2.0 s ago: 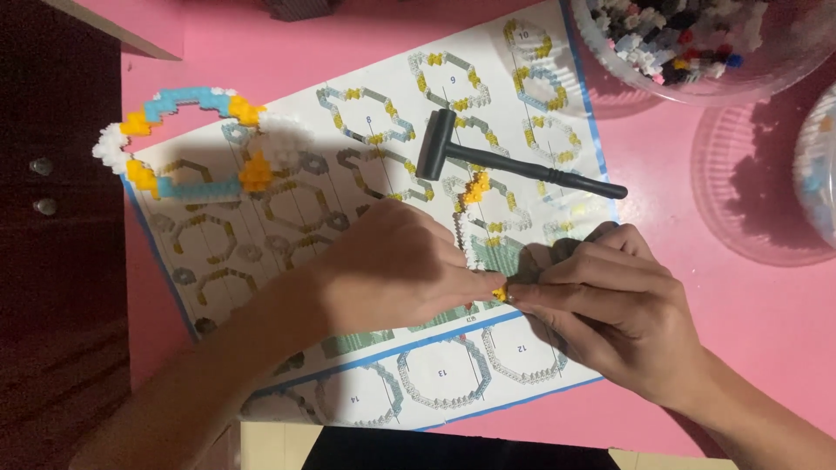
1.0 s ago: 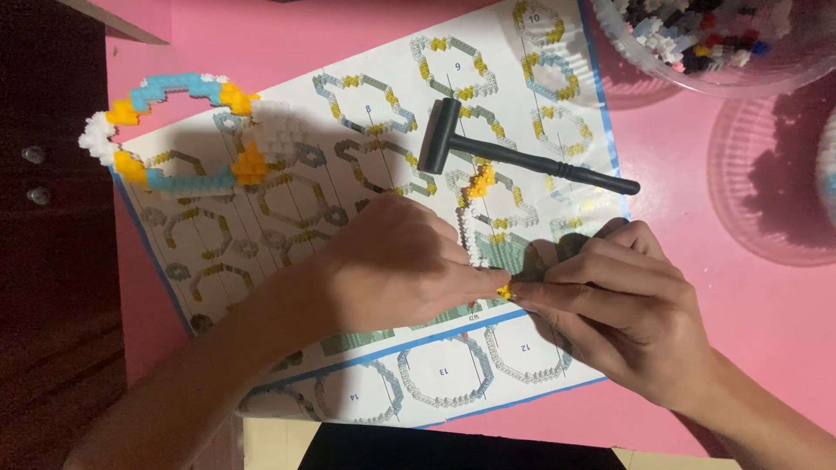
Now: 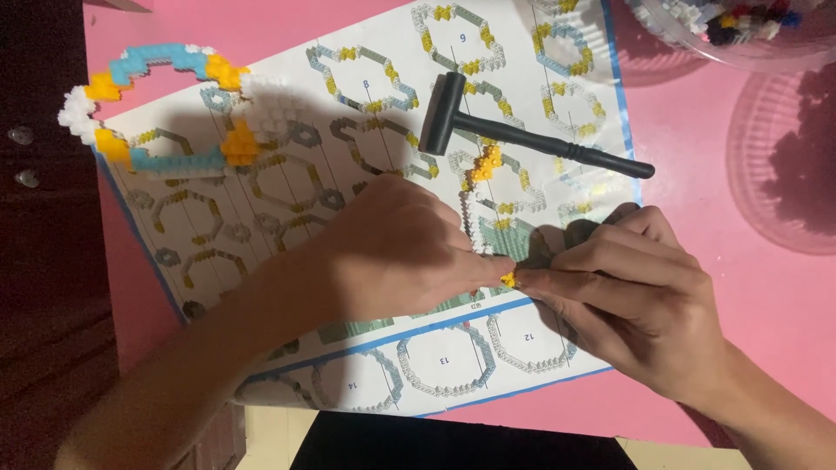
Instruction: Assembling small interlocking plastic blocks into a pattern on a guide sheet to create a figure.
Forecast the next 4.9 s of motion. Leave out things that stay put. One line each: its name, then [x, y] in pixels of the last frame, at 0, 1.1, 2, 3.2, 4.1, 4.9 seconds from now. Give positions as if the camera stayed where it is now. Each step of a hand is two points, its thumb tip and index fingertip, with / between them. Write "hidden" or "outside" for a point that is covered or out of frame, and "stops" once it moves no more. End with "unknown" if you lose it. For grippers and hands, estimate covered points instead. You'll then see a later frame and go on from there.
white and yellow block chain: [473, 222] [466, 220] [463, 174] [488, 227] [487, 221] [491, 218]
left hand: [483, 269]/[509, 265] [486, 260]/[430, 288] [522, 274]/[490, 275] [521, 251]/[516, 235] [520, 244]/[512, 231] [512, 244]/[511, 224]
right hand: [536, 292]/[523, 282] [539, 277]/[540, 287] [512, 285]/[536, 256] outside outside outside

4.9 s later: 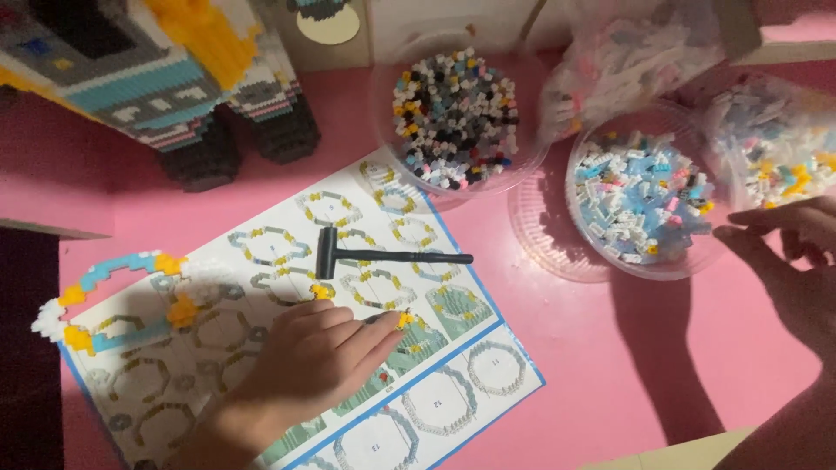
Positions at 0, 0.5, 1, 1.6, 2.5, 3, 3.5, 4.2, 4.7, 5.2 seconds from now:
short white block: hidden hidden [709, 215] [715, 214] [443, 404] [440, 408] [438, 426] [663, 164] hidden hidden
left hand: [399, 332]/[395, 318] [402, 336]/[395, 318] [403, 333]/[398, 319] [404, 336]/[399, 317] [441, 412]/[440, 394] [432, 401]/[428, 407] [438, 425]/[427, 423] [418, 366]/[397, 379] [422, 388]/[412, 372] [420, 343]/[403, 331]
right hand: [723, 230]/[735, 220] [729, 220]/[721, 215] [717, 218]/[717, 209] [709, 216]/[710, 209] [451, 420]/[452, 398] [437, 429]/[440, 396] [427, 440]/[424, 415] [643, 170]/[652, 158] [620, 167]/[629, 159] [557, 305]/[543, 286]

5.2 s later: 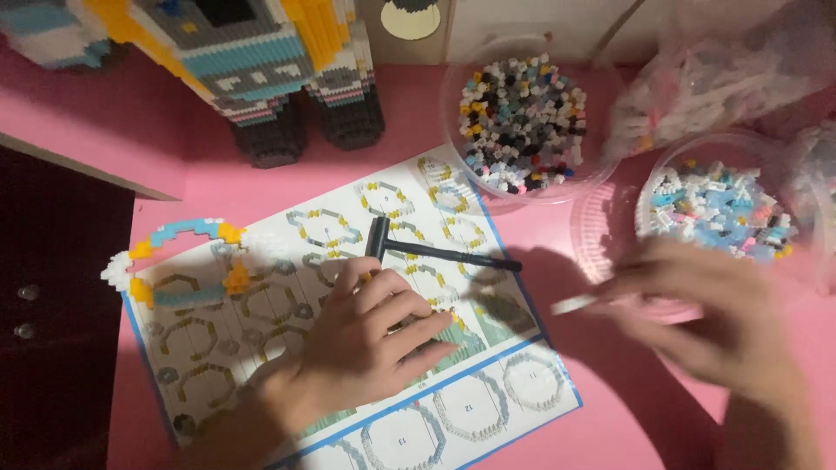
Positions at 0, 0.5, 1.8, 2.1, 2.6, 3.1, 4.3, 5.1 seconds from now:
white and yellow block chain: [415, 315] [422, 305] [433, 317] stops
long white block: [572, 304] [488, 315] [477, 309] [477, 309] [476, 306] [468, 311] stops
left hand: [462, 340]/[447, 325] [445, 322]/[441, 306] [459, 347]/[438, 333] [464, 346]/[453, 318] [451, 328]/[445, 325] [454, 334]/[442, 327] [454, 326]/[439, 324] [453, 324]/[438, 326]
right hand: [610, 321]/[596, 299] [505, 319]/[497, 309] [480, 330]/[479, 299] [482, 332]/[479, 299] [485, 326]/[476, 297] [476, 330]/[468, 302] stops

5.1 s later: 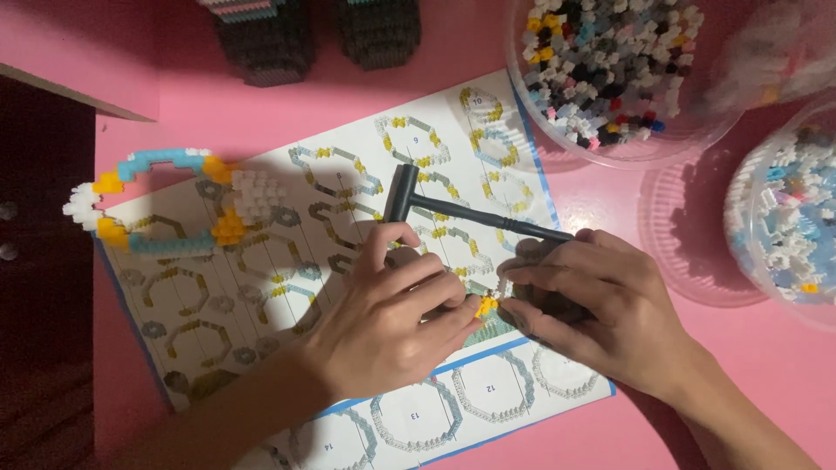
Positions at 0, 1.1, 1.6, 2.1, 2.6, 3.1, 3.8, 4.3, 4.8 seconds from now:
white and yellow block chain: [478, 303] [477, 314] [480, 315] [480, 317] [479, 320] [459, 313] stops
long white block: [503, 286] hidden hidden [503, 313] [503, 313] hidden hidden hidden hidden
left hand: [486, 303]/[469, 305] [472, 307]/[436, 333] [476, 306]/[455, 323] [478, 310]/[462, 322] [472, 311]/[457, 323] [465, 325]/[466, 326] [475, 345]/[472, 333] stops
right hand: [508, 311]/[511, 280] [529, 294]/[536, 297] [582, 251]/[539, 249] [655, 9]/outside outside/[689, 25] [537, 336]/[524, 311] [533, 334]/[509, 313] [526, 335]/[511, 322] [531, 335]/[515, 318]

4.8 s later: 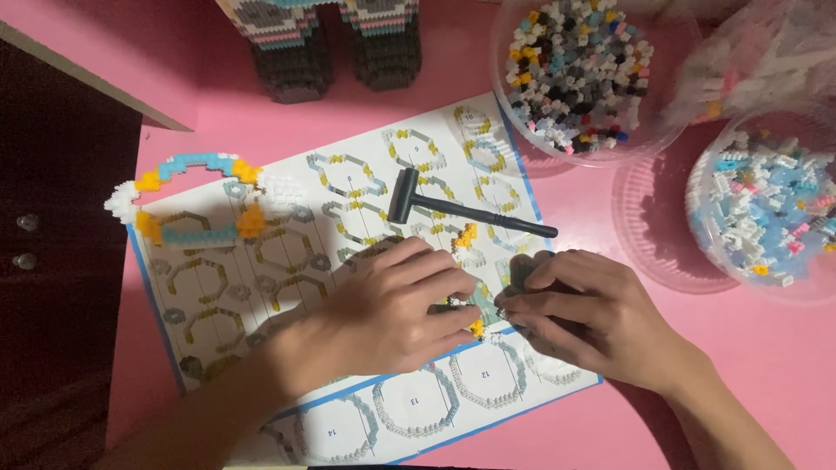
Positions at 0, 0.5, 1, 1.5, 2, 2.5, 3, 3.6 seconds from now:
tiny white block: [500, 312] [498, 314] [491, 329] stops
left hand: [476, 329]/[469, 316] [473, 323]/[470, 316] [479, 322]/[469, 317] [479, 322]/[471, 317] [489, 339]/[464, 315] stops
right hand: [522, 318]/[507, 304] [515, 324]/[502, 308] [514, 329]/[499, 321] [509, 335]/[499, 325] [504, 336]/[493, 324] stops

